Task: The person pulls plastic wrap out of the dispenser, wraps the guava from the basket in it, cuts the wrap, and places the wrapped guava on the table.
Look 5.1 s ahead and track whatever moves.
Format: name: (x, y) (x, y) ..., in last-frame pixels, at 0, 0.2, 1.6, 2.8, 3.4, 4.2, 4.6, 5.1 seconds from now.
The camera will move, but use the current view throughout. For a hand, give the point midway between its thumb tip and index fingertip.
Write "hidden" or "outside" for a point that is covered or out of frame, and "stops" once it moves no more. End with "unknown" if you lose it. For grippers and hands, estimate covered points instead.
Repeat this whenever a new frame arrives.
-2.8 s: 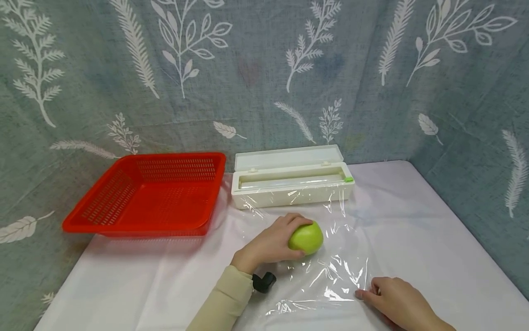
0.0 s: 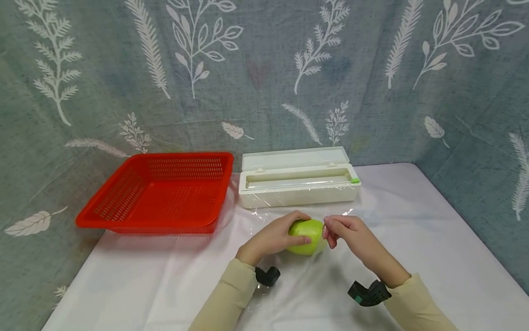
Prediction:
green guava: (306, 236) (308, 237) (307, 234) (305, 233) (307, 231) (303, 233) (302, 230) (299, 227)
clear plastic wrap sheet: (304, 241) (305, 240) (306, 235) (305, 233) (306, 231) (303, 230) (301, 227) (298, 223)
left hand: (301, 230) (301, 230) (300, 223) (286, 222) (285, 228) (282, 223) (273, 230) (256, 220)
right hand: (315, 227) (317, 223) (317, 206) (322, 203) (320, 206) (295, 231) (294, 229) (292, 227)

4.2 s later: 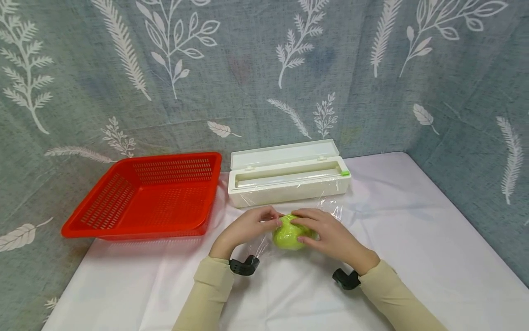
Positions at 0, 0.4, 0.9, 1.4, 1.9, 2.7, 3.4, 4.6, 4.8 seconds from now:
green guava: (293, 232) (292, 228) (289, 225) (287, 224) (291, 220) (298, 218) stops
clear plastic wrap sheet: (293, 228) (291, 225) (287, 221) (285, 219) (293, 215) (298, 213) stops
left hand: (271, 222) (262, 230) (245, 221) (235, 218) (276, 208) (291, 216) stops
right hand: (284, 230) (284, 228) (282, 226) (279, 224) (281, 220) (301, 196) (335, 161) (329, 175) (329, 175)

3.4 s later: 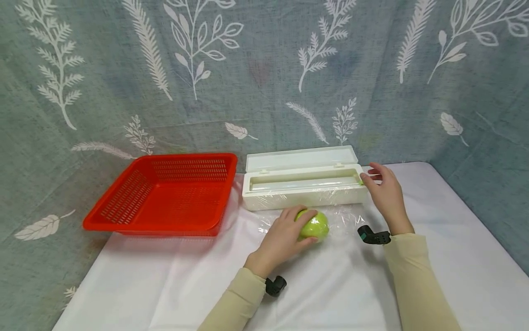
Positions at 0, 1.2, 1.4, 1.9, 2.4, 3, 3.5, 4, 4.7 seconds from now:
small green slide cutter: hidden (360, 181) (359, 181) (356, 182) (353, 182) (352, 182) (349, 182) (345, 183) (341, 184)
right hand: (355, 168) (347, 182) (347, 182) (347, 182) (345, 182) (339, 182) (337, 183) stops

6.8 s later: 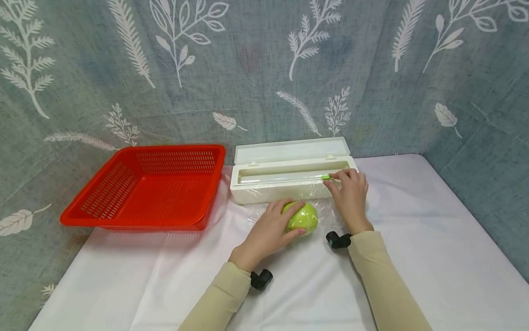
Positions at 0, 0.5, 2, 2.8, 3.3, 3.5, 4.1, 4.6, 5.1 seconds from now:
small green slide cutter: (326, 177) (322, 178) (313, 179) (313, 179) (309, 179) (307, 180) (307, 179) (307, 180) (300, 180)
right hand: (316, 180) (315, 179) (307, 181) (302, 183) (300, 182) (299, 182) (295, 183) stops

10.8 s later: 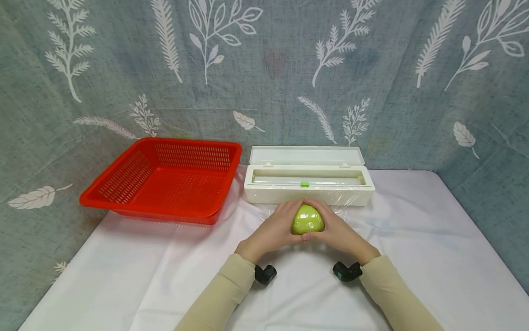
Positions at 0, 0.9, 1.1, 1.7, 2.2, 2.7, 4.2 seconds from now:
left hand: (297, 218) (293, 215) (289, 208) (292, 184) (302, 190) (298, 189) (293, 183)

